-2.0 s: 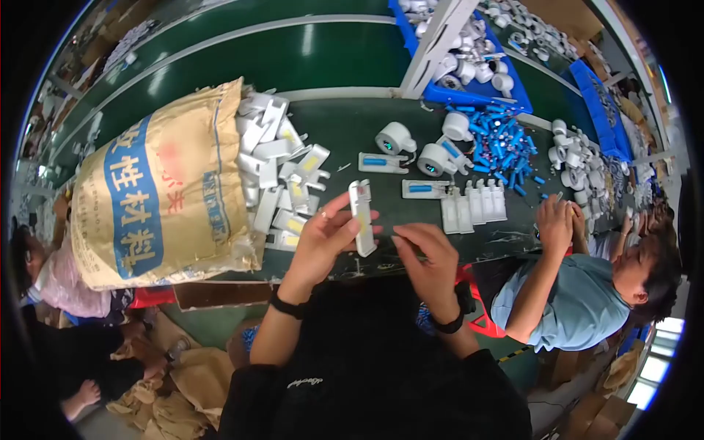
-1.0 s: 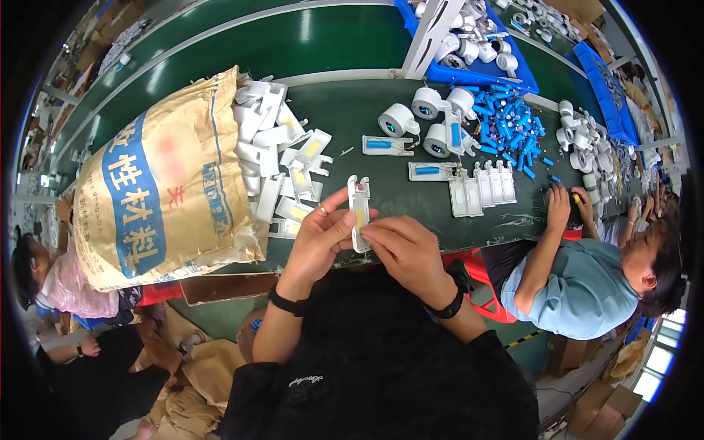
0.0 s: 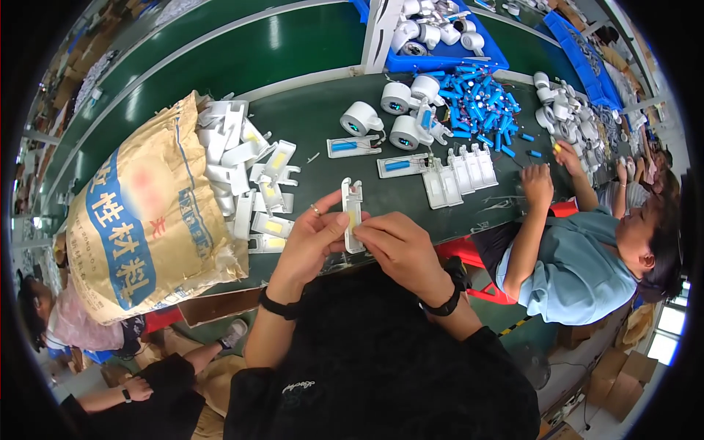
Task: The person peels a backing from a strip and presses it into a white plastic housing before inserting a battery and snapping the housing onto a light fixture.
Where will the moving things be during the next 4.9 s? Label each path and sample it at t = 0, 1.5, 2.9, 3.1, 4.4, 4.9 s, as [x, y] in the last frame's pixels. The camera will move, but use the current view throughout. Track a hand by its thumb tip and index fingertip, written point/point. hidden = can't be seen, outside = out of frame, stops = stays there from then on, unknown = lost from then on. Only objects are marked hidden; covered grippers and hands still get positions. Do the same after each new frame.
white plastic housing: hidden [441, 191] [457, 179] stops
white plastic housing: hidden hidden [280, 156] [274, 152] [332, 202] [316, 233]
yellow backing strip: [353, 220] [459, 226] hidden hidden hidden hidden
right hand: [366, 239]/[360, 231] [466, 237]/[468, 231] [288, 176]/[276, 166] [291, 165]/[283, 159] [343, 223]/[342, 198] [328, 269]/[321, 245]

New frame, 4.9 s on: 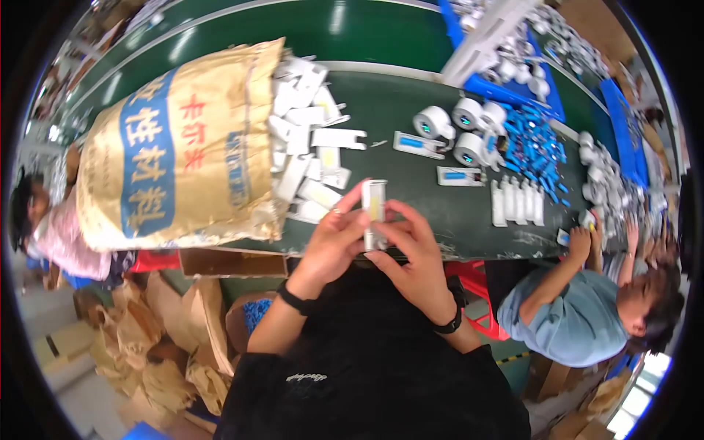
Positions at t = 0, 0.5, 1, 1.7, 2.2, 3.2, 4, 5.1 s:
white plastic housing: [374, 214] [379, 221] [381, 223] [481, 228] [486, 214] stops
white light fixture with wired housing: [432, 123] [432, 123] [432, 123] [432, 123] [432, 123] [432, 123] [414, 108] [410, 99]
yellow backing strip: [374, 208] [378, 213] [382, 215] [508, 264] hidden hidden hidden hidden
left hand: [366, 213]/[367, 182] [368, 214]/[371, 185] [370, 220]/[373, 189] [482, 224]/[491, 200] [419, 128]/[408, 98] [190, 302]/[186, 291] [407, 114]/[410, 91] [408, 124]/[407, 120]
right hand: [375, 253]/[378, 227] [390, 235]/[388, 226] [388, 235]/[388, 227] [519, 261]/[518, 263] [490, 249]/[489, 253] [248, 290]/[245, 278] [486, 178]/[489, 164] [451, 148]/[454, 140]

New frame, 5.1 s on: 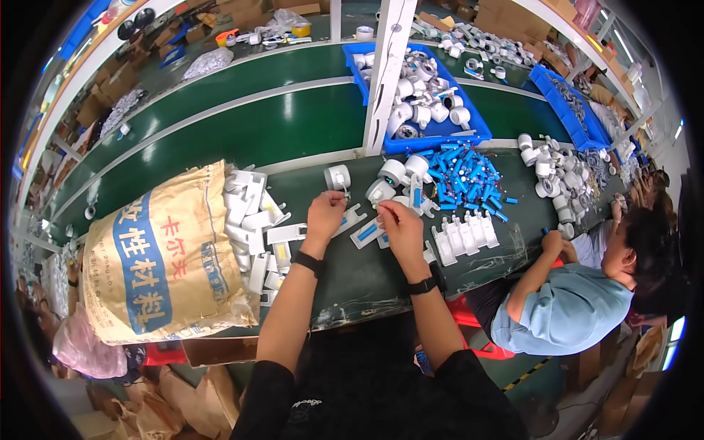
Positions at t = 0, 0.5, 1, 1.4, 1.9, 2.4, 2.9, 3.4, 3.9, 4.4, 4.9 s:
white light fixture with wired housing: [338, 179] [336, 183] [335, 188] [331, 190] [327, 193] [321, 195] [291, 127] [272, 117] [270, 128] stops
white light fixture with wired housing: [381, 194] [377, 195] [374, 197] [370, 198] [370, 199] [362, 199] [303, 150] [292, 121] stops
white light fixture with wired housing: hidden hidden hidden hidden hidden hidden hidden hidden [365, 192] [350, 199] [326, 219]
left hand: [343, 202]/[342, 198] [351, 204]/[346, 197] [354, 212]/[350, 202] [355, 214]/[352, 203] [358, 215]/[355, 204] [359, 209]/[357, 206] [307, 126]/[311, 133] [302, 140]/[291, 134] [357, 187]/[350, 172] [348, 209]/[347, 186] [408, 227]/[419, 206]
right hand: [380, 213]/[381, 204] [376, 218]/[379, 209] [376, 218]/[377, 213] [375, 218]/[376, 214] [376, 217]/[377, 213] [371, 210]/[374, 198] [320, 138]/[322, 132] [321, 187]/[319, 173] [415, 237]/[417, 229] [363, 224]/[373, 212] [353, 251]/[359, 235]

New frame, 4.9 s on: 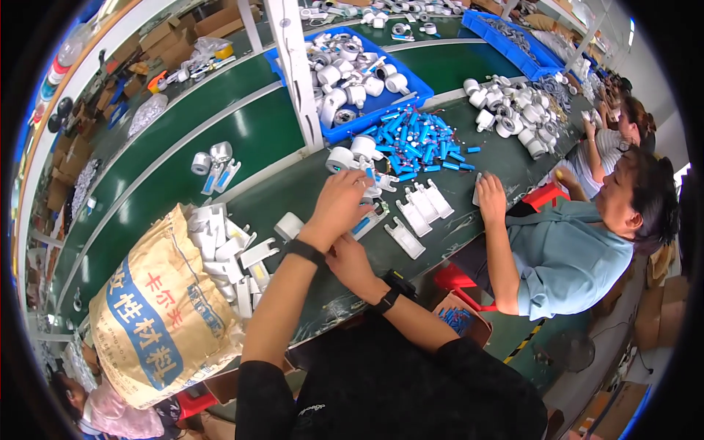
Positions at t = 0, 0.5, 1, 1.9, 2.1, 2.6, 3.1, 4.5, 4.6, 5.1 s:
white light fixture with wired housing: [290, 228] [286, 229] [294, 231] [288, 230] [293, 241] [281, 234] [279, 233] [221, 164] [218, 151] [176, 191]
white light fixture with wired housing: [363, 196] [295, 193] [275, 192] [270, 196] [273, 200] [266, 198] [302, 201] [210, 153] [205, 146] [160, 202]
left hand: [370, 210]/[374, 187] [290, 205]/[297, 175] [309, 209]/[313, 194] [310, 204]/[307, 197] [317, 198]/[318, 196] [315, 197]/[313, 189] [316, 196]/[312, 187] [224, 158]/[223, 152] [222, 155]/[215, 147] [256, 241]/[252, 227]
right hand: [324, 251]/[324, 234] [309, 252]/[309, 239] [309, 251]/[311, 238] [314, 243]/[318, 236] [317, 245]/[322, 237] [317, 234]/[322, 229] [319, 234]/[323, 229] [245, 165]/[248, 153] [250, 156]/[247, 134] [343, 173]/[345, 150]

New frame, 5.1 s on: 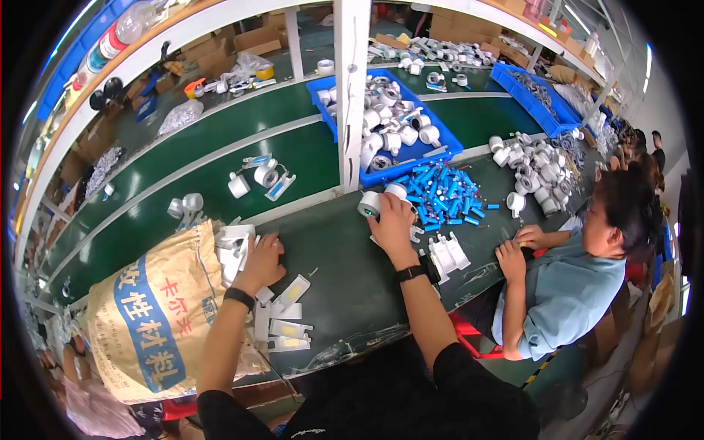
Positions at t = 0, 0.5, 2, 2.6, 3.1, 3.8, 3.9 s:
white light fixture with wired housing: [371, 205] [317, 233] [308, 244] [302, 240] [296, 233] [303, 235] [303, 235]
white light fixture with wired housing: hidden [346, 241] [330, 235] stops
white light fixture with wired housing: [395, 192] [391, 204] [355, 235] stops
left hand: [280, 267]/[278, 253] [326, 240]/[302, 226] [331, 258]/[326, 259] [334, 259]/[314, 261] [320, 250]/[312, 245] [329, 248]/[322, 244] [329, 248]/[322, 244]
right hand: [375, 216]/[381, 195] [344, 241]/[344, 221] [376, 250]/[373, 249] [362, 249]/[362, 239] [358, 233]/[359, 228] [362, 233]/[364, 227] [362, 233]/[365, 227]

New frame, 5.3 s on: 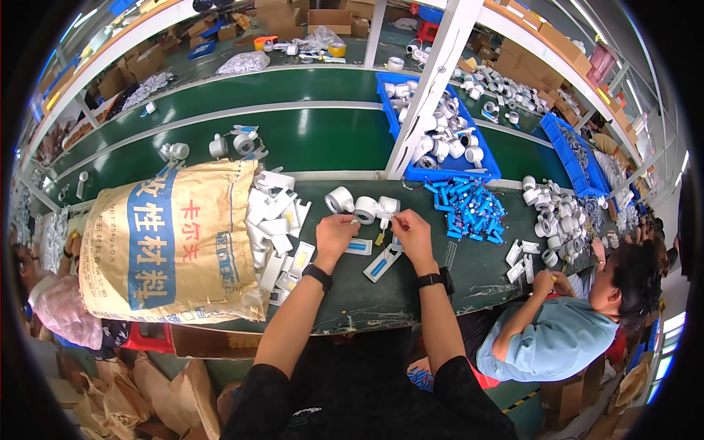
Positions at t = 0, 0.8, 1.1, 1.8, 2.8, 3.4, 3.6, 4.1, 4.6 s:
white plastic housing: hidden hidden hidden hidden [346, 282] [337, 289] [343, 294] [372, 286] [447, 281]
white light fixture with wired housing: [340, 201] [321, 153] [305, 142] [268, 151] stops
white light fixture with wired housing: [366, 210] [342, 147] [333, 136] [305, 138] stops
yellow backing strip: hidden hidden hidden hidden [347, 288] [337, 295] [343, 299] [372, 291] [475, 271]
left hand: [357, 224]/[353, 218] [326, 136]/[324, 145] [312, 132]/[313, 141] [276, 245]/[275, 229] [337, 277]/[343, 258] [330, 283]/[340, 265] [337, 286]/[348, 270] [367, 279]/[372, 265] [446, 276]/[444, 267]
right hand: [394, 219]/[397, 218] [354, 137]/[354, 133] [340, 136]/[340, 129] [301, 252]/[311, 238] [362, 303]/[360, 295] [342, 310]/[340, 302] [350, 312]/[350, 305] [381, 307]/[380, 299] [477, 282]/[481, 277]

